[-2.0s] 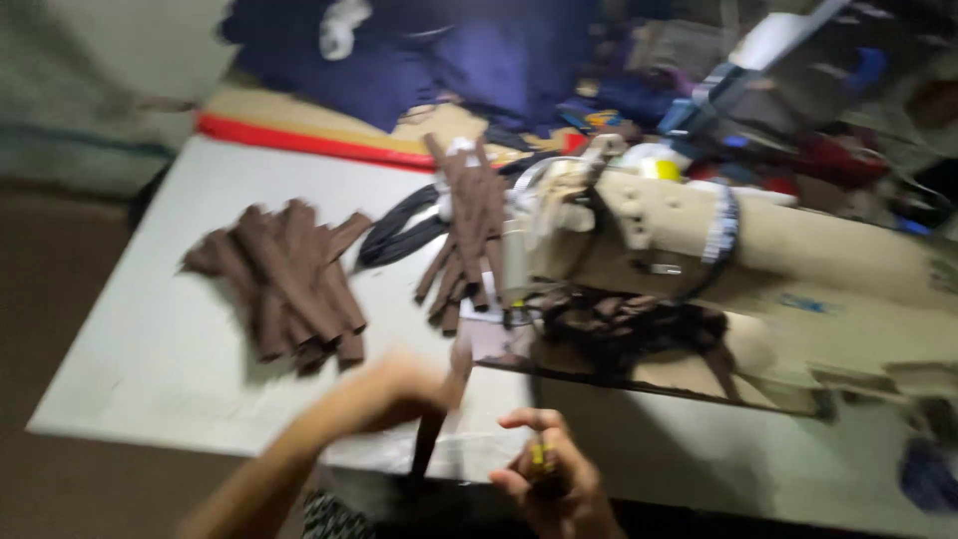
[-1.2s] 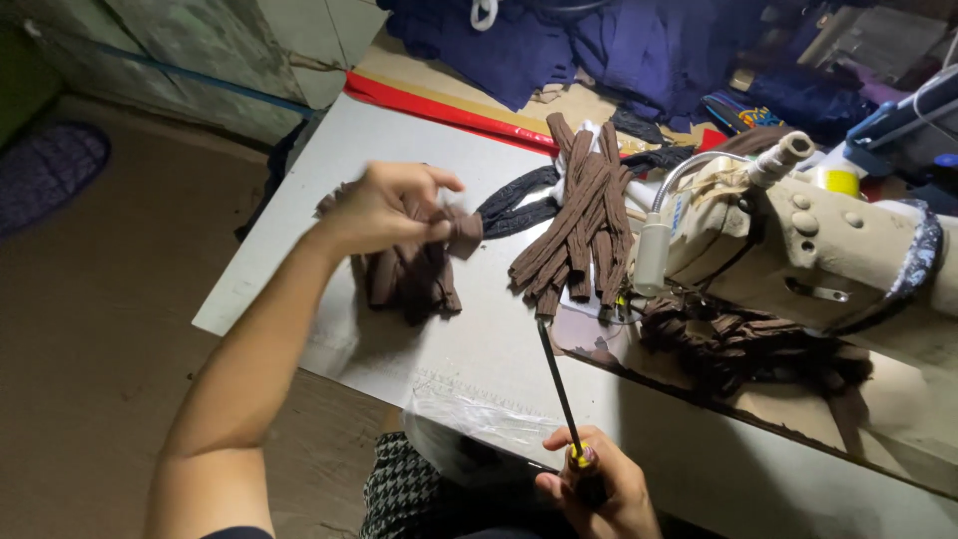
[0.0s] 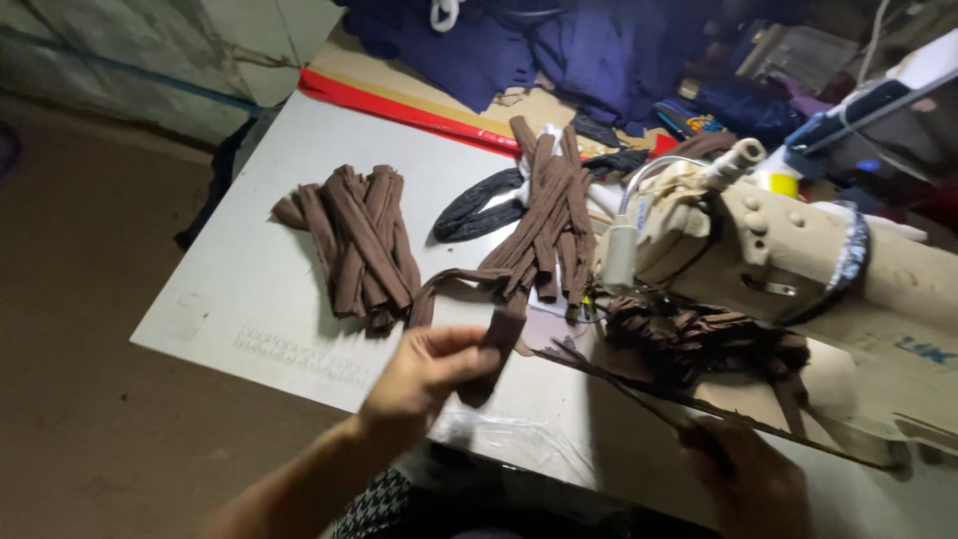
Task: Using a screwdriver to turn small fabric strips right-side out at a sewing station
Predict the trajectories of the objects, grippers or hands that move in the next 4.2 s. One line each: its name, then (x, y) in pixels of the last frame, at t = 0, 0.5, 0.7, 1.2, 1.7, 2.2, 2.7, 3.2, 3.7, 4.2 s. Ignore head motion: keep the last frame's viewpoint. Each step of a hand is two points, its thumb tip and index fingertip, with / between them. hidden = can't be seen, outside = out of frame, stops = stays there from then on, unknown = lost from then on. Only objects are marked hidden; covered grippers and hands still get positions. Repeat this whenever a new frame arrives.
yellow-collared screwdriver: (659, 415) (648, 413) (647, 412) (648, 415) (658, 422) (667, 419) (697, 448) (666, 437) (643, 441) (567, 402)
brown fabric strip: (494, 353) (479, 398) (480, 396) (483, 392) (487, 389) (535, 389) (548, 422) (558, 428) (534, 426) (458, 325)
left hand: (491, 355)/(497, 333) (487, 370)/(489, 336) (488, 368)/(486, 337) (490, 370)/(487, 340) (497, 380)/(490, 345) (529, 402)/(516, 392) (537, 419)/(540, 412) (578, 417)/(580, 420) (555, 437)/(566, 426) (451, 318)/(487, 336)
right hand: (690, 452)/(687, 427) (702, 435)/(709, 408) (706, 441)/(706, 410) (709, 437)/(707, 414) (720, 455)/(724, 412) (709, 436)/(730, 402) (739, 471)/(759, 434) (719, 458)/(731, 434) (676, 472)/(684, 459) (594, 443)/(592, 417)

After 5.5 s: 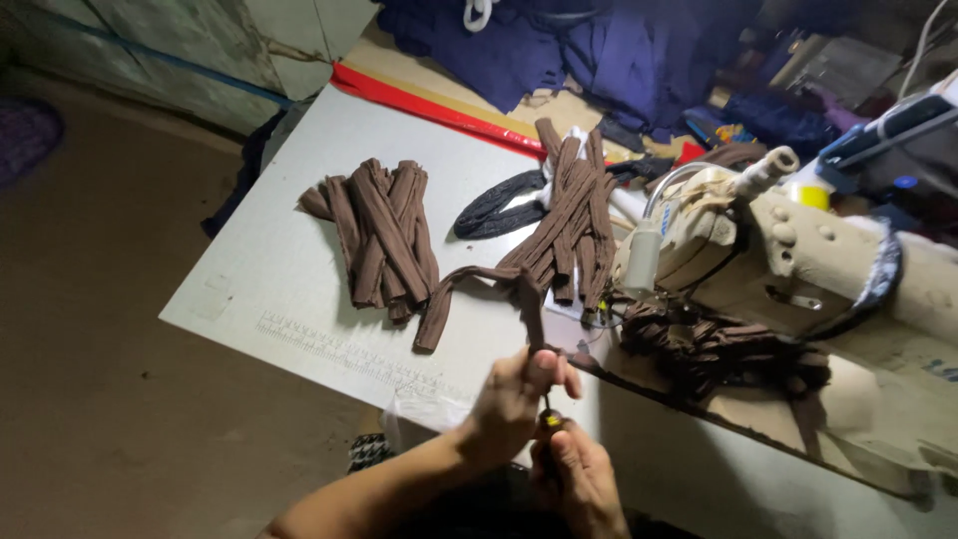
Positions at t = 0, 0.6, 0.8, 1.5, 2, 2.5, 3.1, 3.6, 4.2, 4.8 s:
yellow-collared screwdriver: (549, 407) (527, 410) (531, 415) (496, 430) (760, 431) (793, 438) (614, 427) (590, 424) (603, 403) (627, 400)
brown fabric strip: (534, 329) (504, 338) (502, 339) (343, 286) (523, 468) (550, 479) (488, 414) (563, 220) stops
brown fabric strip: (452, 279) (452, 279) (452, 279) (452, 279) (452, 279) (452, 279) (452, 279) (454, 286) (472, 369) (482, 369)
left hand: (520, 351)/(550, 376) (494, 309)/(537, 316) (495, 314)/(538, 322) (368, 297)/(383, 307) (443, 473)/(418, 490) (471, 498)/(485, 503) (492, 364)/(494, 360) (529, 261)/(516, 238) (477, 351)/(483, 346) (481, 345)/(486, 351)
right hand: (558, 441)/(528, 444) (547, 444)/(519, 448) (551, 446)/(525, 450) (518, 490)/(514, 476) (624, 452)/(656, 459) (617, 471)/(657, 472) (524, 486)/(565, 483) (540, 485)/(556, 465) (620, 459)/(625, 432) (669, 420)/(683, 391)

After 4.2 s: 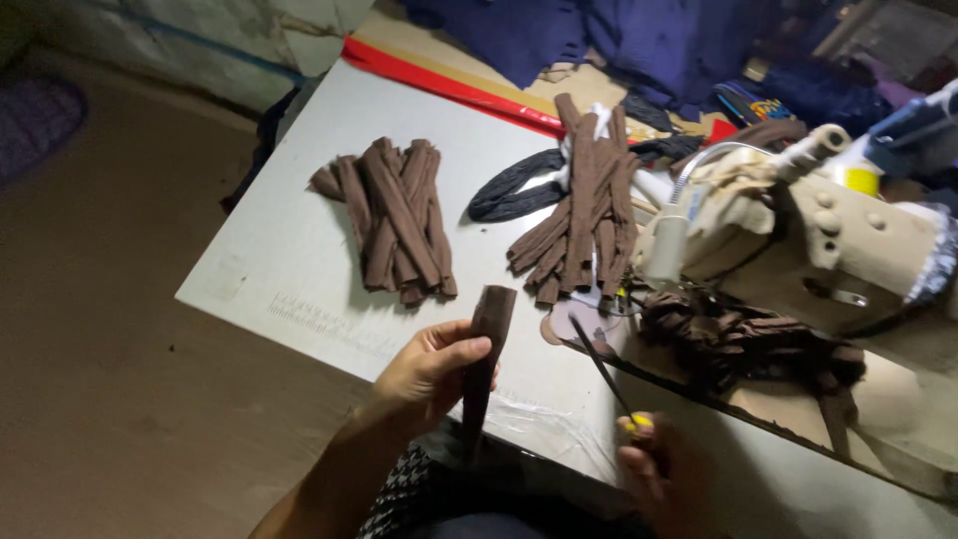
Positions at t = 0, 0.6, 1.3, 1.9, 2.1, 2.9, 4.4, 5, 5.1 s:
yellow-collared screwdriver: (618, 397) (644, 399) (649, 400) (670, 414) (705, 425) (677, 443) (570, 427) (558, 437) (557, 439)
brown fabric strip: (484, 359) (492, 359) (502, 359) (511, 365) (542, 373) (548, 426) (459, 297) (517, 317) (521, 318)
left hand: (487, 345)/(494, 340) (491, 339)/(497, 345) (504, 341)/(508, 348) (516, 359)/(523, 353) (526, 379)/(537, 372) (552, 428)/(563, 417) (479, 289)/(496, 261) (526, 325)/(550, 358) (535, 328)/(558, 363)
right hand: (635, 454)/(640, 426) (688, 421)/(705, 392) (697, 422)/(710, 399) (727, 441)/(737, 408) (758, 442)/(782, 399) (751, 479)/(744, 437) (599, 477)/(587, 454) (581, 467)/(570, 462) (577, 466)/(568, 465)

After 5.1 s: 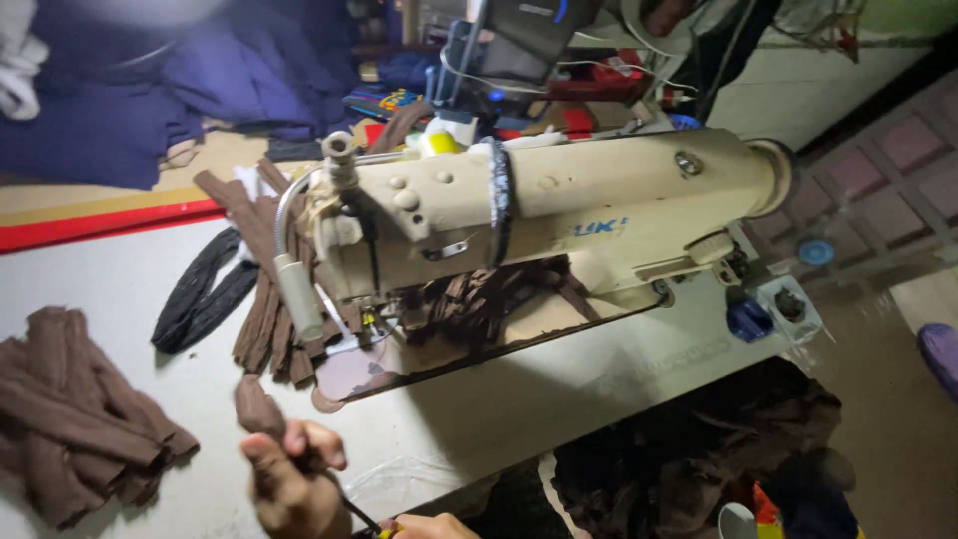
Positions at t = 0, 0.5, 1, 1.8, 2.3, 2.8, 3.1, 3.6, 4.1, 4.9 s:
yellow-collared screwdriver: (359, 514) (335, 503) (343, 510) (352, 491) (327, 513) (342, 513) (347, 508) (407, 424) (518, 399) (409, 441)
brown fabric strip: (269, 422) (226, 428) (288, 442) (294, 435) (231, 483) (215, 480) (277, 493) (371, 535) outside (303, 331)
left hand: (244, 447)/(311, 448) (232, 472)/(307, 444) (268, 491)/(323, 481) (277, 473)/(323, 482) (134, 500)/(226, 460) (228, 509)/(261, 493) (201, 501)/(242, 479) outside outside (31, 471)/(81, 449)
right hand: (387, 524)/(388, 524) (368, 532)/outside (356, 535)/(349, 521) (358, 526)/(360, 529) (349, 531)/outside (365, 526)/outside (358, 524)/outside outside/(389, 525) (479, 470)/(486, 445) outside

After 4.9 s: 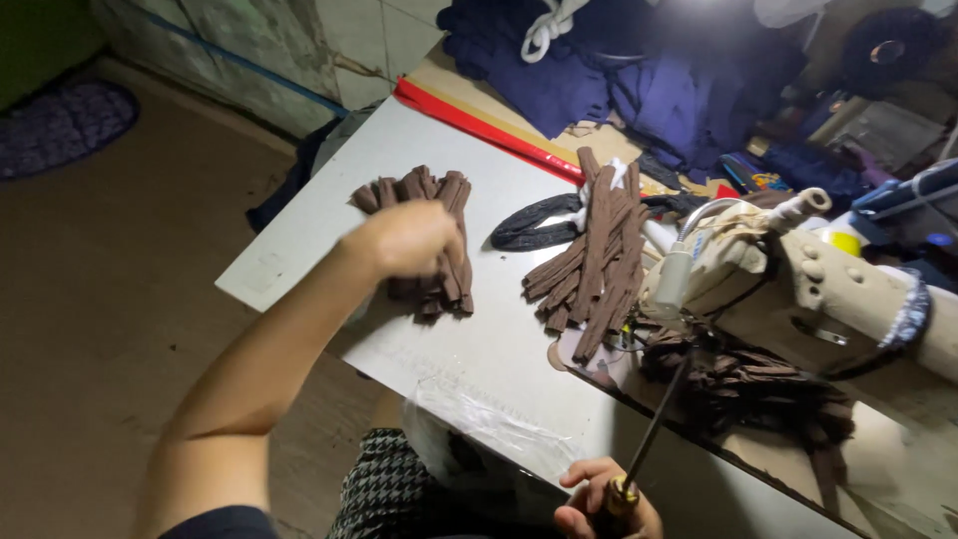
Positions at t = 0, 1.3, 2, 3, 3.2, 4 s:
yellow-collared screwdriver: (648, 442) (638, 361) (614, 413) (665, 419) stops
brown fabric strip: (437, 247) (549, 406) (509, 386) (514, 394) stops
left hand: (439, 259)/(461, 267) (551, 402)/(545, 400) (526, 368)/(532, 372) stops
right hand: (558, 507)/(593, 512) (561, 403)/(579, 411) (629, 465)/(632, 443) (721, 449)/(736, 418) stops

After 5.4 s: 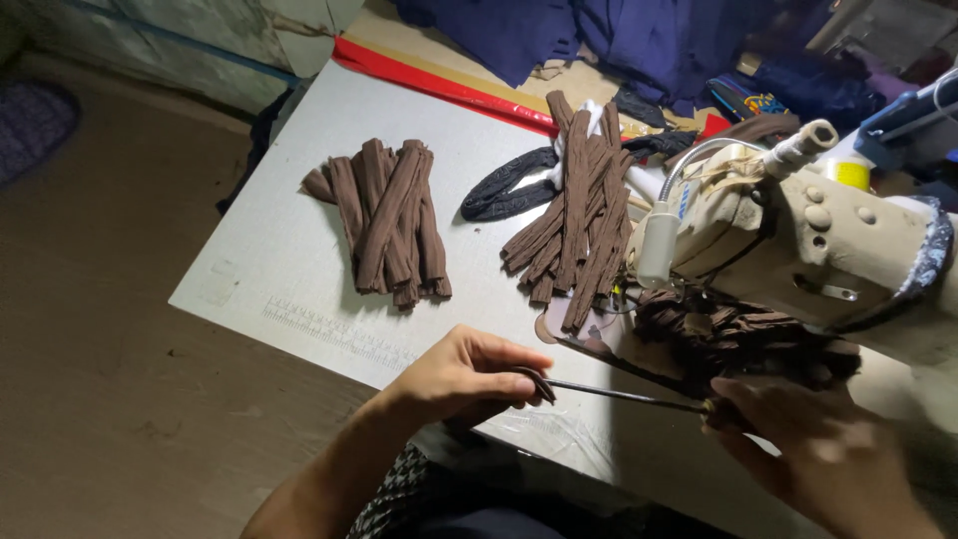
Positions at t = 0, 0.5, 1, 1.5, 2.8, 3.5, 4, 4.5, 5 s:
yellow-collared screwdriver: (659, 401) (681, 419) (632, 385) (542, 416) (534, 428) (521, 434) (527, 415) (622, 324) (526, 339)
brown fabric strip: (527, 383) (545, 392) (506, 314) (488, 296) (499, 361) (491, 374) (291, 285) (478, 397) (493, 417)
left hand: (529, 387)/(547, 363) (538, 395)/(550, 375) (504, 324)/(499, 315) (479, 300)/(521, 324) (486, 340)/(520, 352) (481, 363)/(533, 357) (307, 300)/(334, 311) (415, 433)/(424, 446) (498, 418)/(493, 427)
right hand: (716, 416)/(720, 384) (740, 431)/(749, 385) (676, 431)/(682, 390) (565, 468)/(551, 459) (553, 464)/(528, 471) (546, 457)/(509, 472) (521, 485)/(521, 471) (561, 364)/(570, 366) (500, 451)/(515, 426)

